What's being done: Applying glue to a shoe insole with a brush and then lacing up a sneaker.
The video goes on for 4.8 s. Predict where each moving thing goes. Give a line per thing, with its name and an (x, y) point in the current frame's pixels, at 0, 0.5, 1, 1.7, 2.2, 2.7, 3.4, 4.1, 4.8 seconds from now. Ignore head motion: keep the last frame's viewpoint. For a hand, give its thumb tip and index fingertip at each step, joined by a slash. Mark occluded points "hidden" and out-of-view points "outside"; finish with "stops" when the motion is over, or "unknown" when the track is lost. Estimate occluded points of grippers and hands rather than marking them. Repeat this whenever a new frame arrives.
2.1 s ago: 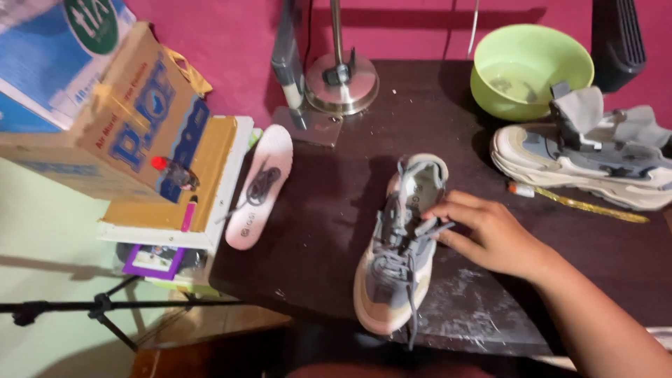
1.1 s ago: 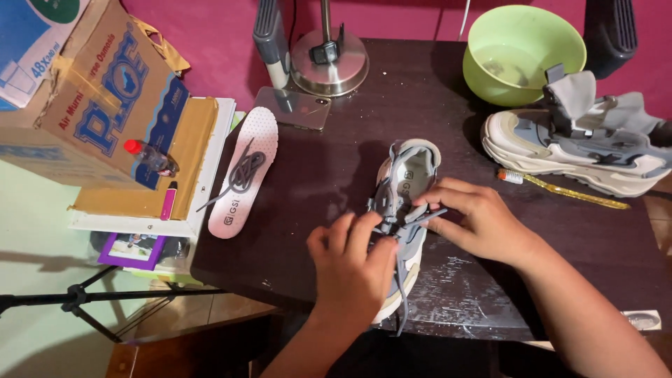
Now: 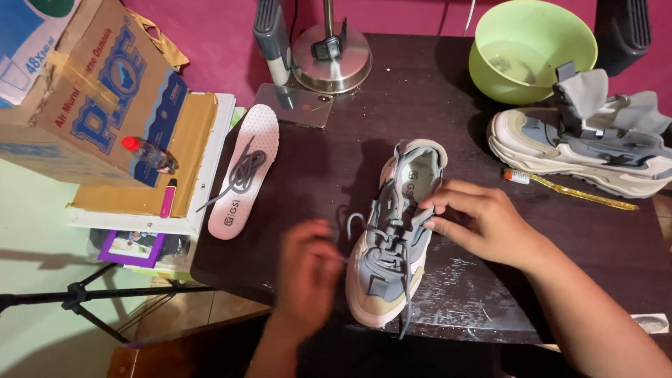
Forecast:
gray and cream sneaker: (397, 233) (404, 233) (411, 226) (408, 218) stops
gray shoelace: (380, 254) (395, 263) (410, 247) (413, 248) (412, 253) (414, 259) (416, 280) (425, 321) (441, 291)
left hand: (324, 253)/(330, 250) (394, 257)/(395, 220) (409, 217)/(420, 214) (411, 202)/(421, 206) (410, 203)/(421, 206) (411, 204)/(422, 206) (411, 204)/(420, 206) (412, 205)/(420, 207) (421, 244)/(419, 226)
right hand: (428, 226)/(419, 208) (413, 259)/(412, 249) (407, 250)/(415, 236) (408, 259)/(419, 245) (403, 266)/(419, 250) (406, 261)/(420, 254) (419, 270)/(428, 281) (430, 306)/(447, 311) (455, 233)/(462, 225)

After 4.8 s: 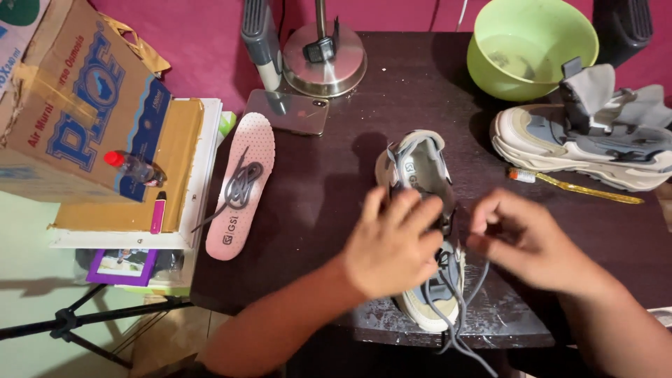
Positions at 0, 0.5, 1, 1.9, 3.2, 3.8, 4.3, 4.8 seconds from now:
gray and cream sneaker: (422, 231) (431, 231) (435, 235) (429, 236) (431, 235) (433, 216) stops
gray shoelace: (458, 305) (480, 305) (458, 297) (441, 293) (442, 300) (446, 273) (435, 254) (456, 280)
left hand: (435, 256)/(432, 237) (443, 252)/(431, 252) (426, 267)/(424, 271) (412, 270)/(405, 276) (423, 261)/(411, 261) (439, 240)/(433, 237) (392, 225)/(392, 231) (448, 241)/(443, 237)
right hand: (469, 243)/(478, 235) (515, 209)/(521, 179) (454, 235)/(434, 220) (456, 234)/(435, 216) (468, 233)/(439, 216) (457, 218)/(453, 204) (457, 219)/(456, 210) (461, 222)/(459, 212)

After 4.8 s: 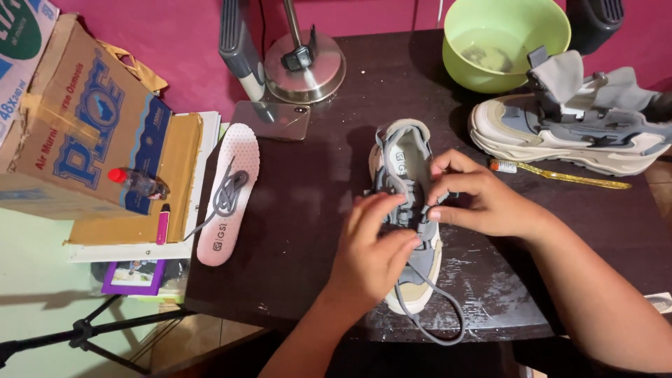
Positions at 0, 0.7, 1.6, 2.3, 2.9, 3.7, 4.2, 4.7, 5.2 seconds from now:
gray shoelace: (422, 275) (421, 277) (390, 258) (381, 262) (397, 270) (397, 270) (412, 269) stops
left hand: (413, 238)/(409, 234) (413, 235)/(404, 230) (266, 242)/(284, 233) (354, 267)/(342, 264) (389, 260)/(384, 242) (381, 262)/(382, 246) (382, 260)/(382, 245) (380, 263)/(383, 236) (379, 261)/(383, 235)
right hand: (430, 218)/(428, 209) (426, 218)/(425, 205) (429, 216)/(426, 211) (394, 261)/(397, 247) (417, 275)/(424, 268) (395, 283)/(406, 258) (415, 277)/(423, 257) (417, 271)/(431, 260) (412, 284)/(425, 266)

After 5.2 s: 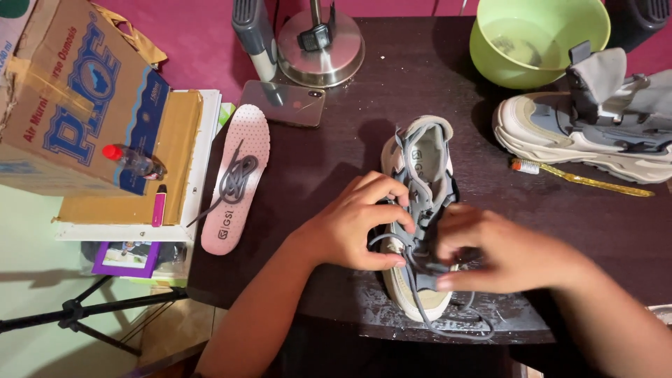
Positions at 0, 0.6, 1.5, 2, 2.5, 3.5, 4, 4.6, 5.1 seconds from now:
gray shoelace: (441, 273) (444, 292) (467, 294) (477, 296) (499, 264) (477, 260) (473, 288) (473, 270) (469, 267)
left hand: (402, 263)/(407, 235) (402, 263)/(406, 234) (403, 264)/(407, 234) (403, 263)/(406, 235) (400, 258)/(406, 234) (401, 324)/(412, 309) (440, 269)/(448, 256) (437, 252)/(436, 236) (438, 253)/(433, 236)
right hand: (438, 289)/(451, 270) (418, 278)/(427, 270) (443, 285)/(463, 283) (456, 291)/(467, 282) (550, 250)/(573, 248) (505, 223)/(487, 198) (455, 270)/(459, 254) (468, 300)/(501, 285) (460, 270)/(479, 266)

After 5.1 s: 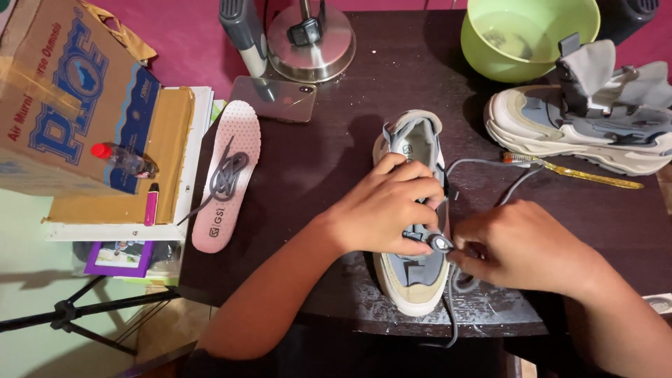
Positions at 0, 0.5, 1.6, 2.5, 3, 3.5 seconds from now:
gray shoelace: (460, 262) (486, 254) (501, 250) (518, 218) (507, 248) (518, 235)
left hand: (429, 249)/(424, 232) (428, 248)/(422, 234) (428, 250)/(426, 231) (430, 248)/(425, 227) (430, 252)/(437, 232) (378, 225)/(419, 173)
right hand: (451, 265)/(470, 261) (486, 269)/(498, 264) (487, 242)/(501, 243) (442, 263)/(447, 254) (457, 266)/(468, 259) (498, 202)/(513, 200)

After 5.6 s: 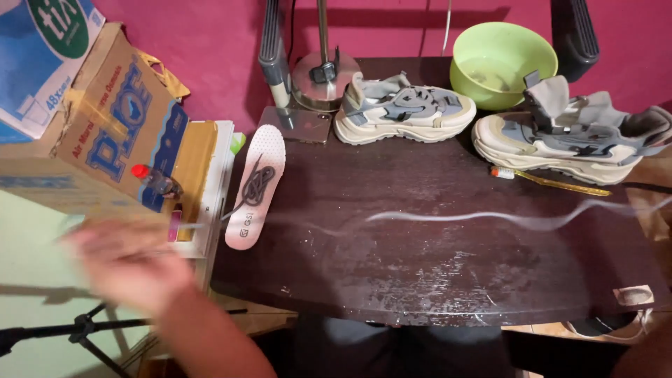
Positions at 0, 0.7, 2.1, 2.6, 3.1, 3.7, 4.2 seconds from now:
gray and cream sneaker with raised tongue: (565, 141) (565, 141) (560, 140) (512, 146) (400, 160) stops
gray shoelace: (441, 217) (420, 261) (452, 235) (451, 235) (456, 234) stops
yellow toothbrush: (549, 183) (549, 183) (549, 183) (549, 183) (549, 183) (561, 70) (543, 54)
left hand: (102, 239)/(72, 231) (368, 283)/(357, 295) (410, 269)/(425, 248) (416, 267)/(425, 246) (413, 267)/(426, 252) (412, 265)/(421, 258) (417, 268)/(427, 257)
right hand: (631, 225)/(612, 221) (506, 257)/(491, 251) (600, 152)/(625, 139) (568, 163)/(588, 150) (477, 174)/(488, 138) (592, 102)/(581, 90) (569, 81)/(558, 66)

